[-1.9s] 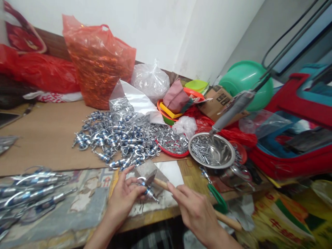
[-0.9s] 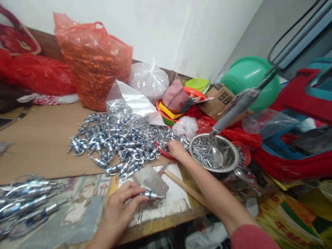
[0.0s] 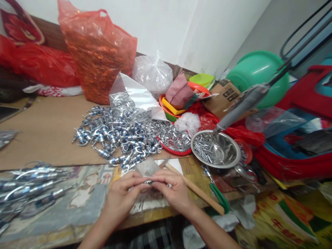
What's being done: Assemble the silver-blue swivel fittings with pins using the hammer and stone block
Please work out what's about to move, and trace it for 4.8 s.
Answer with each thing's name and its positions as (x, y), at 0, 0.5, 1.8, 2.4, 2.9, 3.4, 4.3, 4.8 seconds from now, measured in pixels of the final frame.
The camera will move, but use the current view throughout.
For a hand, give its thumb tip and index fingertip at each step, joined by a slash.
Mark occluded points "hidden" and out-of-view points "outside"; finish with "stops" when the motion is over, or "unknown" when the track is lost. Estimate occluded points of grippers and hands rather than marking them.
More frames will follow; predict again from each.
wooden-handled hammer: (192, 187) (192, 187) (192, 187) (192, 187) (192, 187) (192, 187) (186, 179) (176, 191)
silver-blue swivel hook fitting: (148, 182) (151, 186) (153, 198) (150, 190) (148, 188) stops
left hand: (147, 184)/(150, 184) (148, 185)/(150, 188) (150, 192)/(152, 194) (151, 185)/(141, 164) (150, 182)/(142, 162) (148, 185)/(139, 162) stops
right hand: (153, 185)/(149, 181) (163, 190)/(151, 190) (157, 203)/(151, 197) (171, 157)/(167, 156) (174, 142)/(172, 142) (151, 182)/(148, 185) (181, 179)/(178, 173) (184, 201)/(169, 183)

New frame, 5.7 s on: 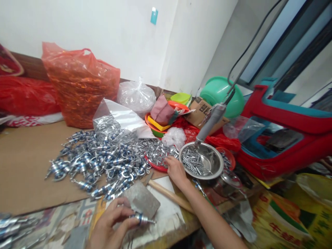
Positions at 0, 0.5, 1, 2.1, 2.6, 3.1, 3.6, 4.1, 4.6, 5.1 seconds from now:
left hand: (138, 217)/(137, 219) (136, 220)/(140, 217) (138, 218)/(137, 202) (139, 223)/(135, 201) (138, 220)/(129, 194) stops
right hand: (166, 165)/(163, 164) (163, 157)/(163, 156) (143, 212)/(136, 216) (143, 219)/(142, 214) (163, 159)/(164, 155) (147, 198)/(145, 198) (147, 206)/(139, 211) (147, 217)/(137, 219) (144, 228)/(133, 225) (169, 197)/(168, 193)

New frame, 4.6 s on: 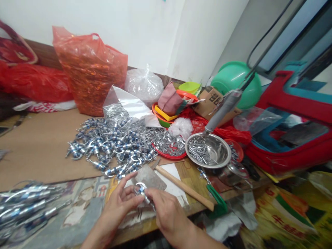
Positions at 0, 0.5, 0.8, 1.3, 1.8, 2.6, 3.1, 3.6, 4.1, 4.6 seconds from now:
wooden-handled hammer: (184, 187) (176, 180) (178, 186) (176, 190) (171, 182) (188, 192) stops
silver-blue swivel hook fitting: (145, 196) (143, 197) (145, 197) (132, 194) hidden hidden hidden hidden hidden hidden
silver-blue swivel hook fitting: hidden hidden hidden hidden hidden (128, 167) (144, 183) (142, 185) (144, 189) (145, 198)
left hand: (144, 192)/(137, 173) (143, 192)/(136, 173) (144, 192)/(137, 173) (126, 191)/(116, 172) (79, 172)/(86, 166) (125, 164)/(125, 163) (141, 182)/(138, 178) (141, 187)/(144, 179) (142, 185)/(143, 183) (143, 191)/(146, 189)
right hand: (152, 202)/(142, 199) (174, 180)/(173, 177) (183, 195)/(172, 180) (181, 197)/(176, 182) (174, 187)/(171, 178) (167, 145)/(167, 146) (153, 169)/(148, 168) (148, 184)/(142, 186) (153, 202)/(144, 198) (151, 204)/(145, 200)

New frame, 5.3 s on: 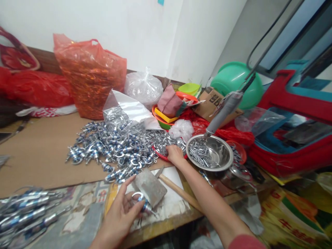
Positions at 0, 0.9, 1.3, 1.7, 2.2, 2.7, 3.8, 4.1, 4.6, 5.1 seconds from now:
wooden-handled hammer: (182, 193) (182, 193) (182, 193) (182, 193) (182, 193) (177, 192) (179, 186) (184, 189) stops
silver-blue swivel hook fitting: (145, 205) (145, 203) (143, 201) (146, 203) (144, 202) (144, 203) (147, 201) (150, 196) (150, 195) (147, 194)
left hand: (146, 196)/(136, 178) (143, 195)/(132, 177) (142, 197)/(142, 182) (143, 197)/(141, 181) (142, 197)/(135, 178) (142, 197)/(131, 176) (143, 197)/(144, 197) (145, 197)/(148, 195) (143, 197)/(146, 190) (145, 198)/(149, 192)
right hand: (168, 154)/(166, 153) (157, 187)/(153, 189) (148, 191)/(149, 191) (152, 199)/(144, 195) (148, 205)/(145, 203) (178, 192)/(176, 185) (177, 168)/(173, 166) (166, 152)/(167, 148) (166, 157)/(165, 155) (149, 193)/(149, 186)

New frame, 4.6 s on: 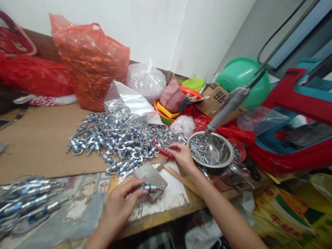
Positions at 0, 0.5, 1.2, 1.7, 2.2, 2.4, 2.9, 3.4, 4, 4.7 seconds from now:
wooden-handled hammer: (184, 181) (184, 181) (184, 181) (184, 181) (184, 181) (184, 181) (184, 181) (182, 179) (175, 199) (195, 196)
silver-blue swivel hook fitting: (150, 187) (148, 187) (151, 193) (146, 195) (145, 195) (146, 194) (146, 196) (146, 195) (146, 197) (150, 187)
left hand: (144, 189)/(146, 183) (146, 190)/(150, 185) (147, 192)/(148, 193) (146, 190)/(138, 171) (145, 188)/(135, 168) (144, 188)/(135, 167) (144, 189)/(137, 168) (144, 189)/(138, 169) (145, 190)/(136, 168) (146, 186)/(148, 187)
right hand: (167, 152)/(166, 150) (150, 186)/(150, 179) (157, 199)/(147, 199) (170, 152)/(166, 148) (171, 143)/(170, 140) (167, 157)/(165, 157) (142, 184)/(138, 182) (180, 181)/(178, 175) (177, 202)/(166, 184) (167, 150)/(164, 147)

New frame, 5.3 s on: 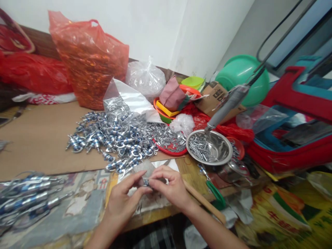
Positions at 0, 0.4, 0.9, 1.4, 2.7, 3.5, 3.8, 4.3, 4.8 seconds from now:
wooden-handled hammer: (194, 193) (194, 193) (194, 193) (194, 193) (194, 193) (180, 180) (182, 182) (175, 190) (178, 175)
silver-blue swivel hook fitting: (145, 183) (147, 184) (148, 187) (144, 185) (145, 189) (145, 189) (145, 190) (145, 190) hidden
left hand: (148, 187)/(146, 172) (148, 188)/(150, 178) (146, 185)/(147, 188) (147, 186)/(138, 168) (144, 185)/(136, 165) (143, 187)/(136, 165) (145, 186)/(138, 165) (144, 186)/(137, 164) (82, 171)/(80, 166)
right hand: (151, 180)/(150, 182) (151, 184)/(150, 187) (156, 198)/(147, 197) (149, 188)/(148, 185) (152, 183)/(146, 186) (179, 179)/(178, 172) (182, 186)/(175, 171) (174, 190)/(166, 176) (177, 175)/(175, 169)

